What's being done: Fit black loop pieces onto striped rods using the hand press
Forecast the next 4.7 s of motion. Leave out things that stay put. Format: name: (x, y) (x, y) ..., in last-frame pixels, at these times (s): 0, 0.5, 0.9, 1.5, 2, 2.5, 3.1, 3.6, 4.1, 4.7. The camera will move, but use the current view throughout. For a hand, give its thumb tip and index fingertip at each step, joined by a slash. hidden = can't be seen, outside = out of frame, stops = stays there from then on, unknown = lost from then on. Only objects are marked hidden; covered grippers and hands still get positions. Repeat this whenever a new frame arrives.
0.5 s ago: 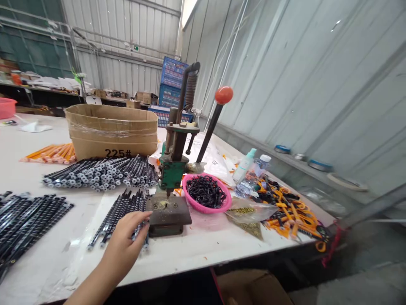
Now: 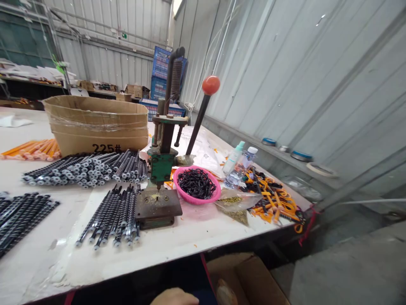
smartphone in light case: hidden (165, 277) (163, 258) (164, 262) (165, 282) (167, 281) (174, 287) (169, 283) (164, 274) (166, 266)
left hand: outside/(199, 300) (135, 220)/(158, 205) (133, 208)/(164, 194) (138, 210)/(168, 197) (144, 218)/(173, 201) (141, 216)/(174, 200) (149, 221)/(177, 203) (144, 218)/(175, 203) (136, 213)/(170, 199) (138, 207)/(171, 194)

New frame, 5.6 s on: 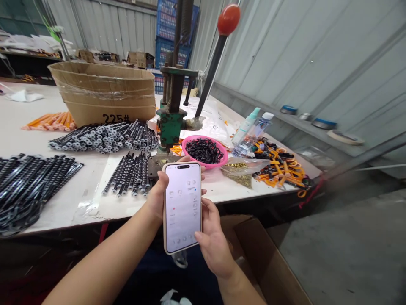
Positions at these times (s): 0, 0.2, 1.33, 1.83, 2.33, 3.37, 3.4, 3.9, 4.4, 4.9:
smartphone in light case: (183, 208) (197, 207) hidden hidden hidden hidden hidden hidden hidden hidden
black striped rod: hidden hidden hidden hidden hidden (165, 197) (168, 199) (160, 205) (161, 204) (173, 192)
black loop piece: hidden hidden hidden hidden hidden (190, 167) (189, 175) (174, 190) (170, 193) (177, 194)
left hand: (161, 166)/(187, 156) (188, 183)/(197, 161) unknown
right hand: (196, 230)/(202, 198) (190, 241)/(206, 196) unknown

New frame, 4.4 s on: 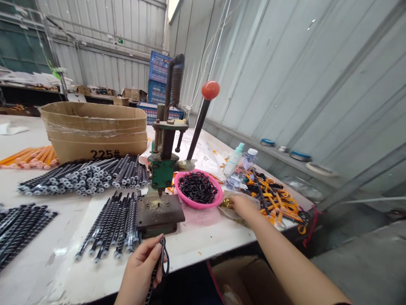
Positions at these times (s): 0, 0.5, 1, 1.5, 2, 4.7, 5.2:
black striped rod: (154, 278) (169, 253) (135, 267) (151, 205) (149, 206) hidden hidden
black loop piece: (165, 258) (174, 257) (180, 243) (162, 202) (167, 203) hidden hidden
left hand: (164, 243)/(164, 237) (172, 246)/(174, 238) (167, 246)/(172, 238) (151, 204)/(158, 203) (147, 210)/(157, 203) outside outside

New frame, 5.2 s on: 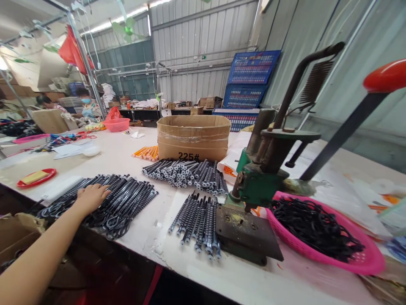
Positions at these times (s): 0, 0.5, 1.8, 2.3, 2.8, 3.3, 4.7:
black striped rod: hidden hidden outside (271, 292) (243, 296) (253, 266) (236, 210)
black loop piece: hidden hidden (316, 283) (311, 283) (274, 277) (264, 274) (253, 215)
left hand: (112, 190)/(111, 187) (189, 197)/(187, 194) (291, 254)/(274, 246) (288, 265)/(270, 249) (265, 252)/(262, 244) (263, 252)/(262, 244) (238, 213)/(247, 214)

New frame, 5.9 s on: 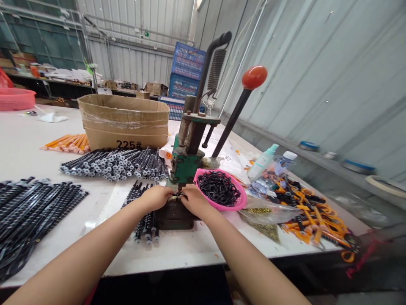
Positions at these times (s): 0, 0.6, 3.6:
left hand: (171, 195)/(175, 196) (166, 202)/(176, 197) (135, 184)/(134, 184)
right hand: (182, 196)/(178, 195) (187, 200)/(179, 200) (207, 236)/(201, 228)

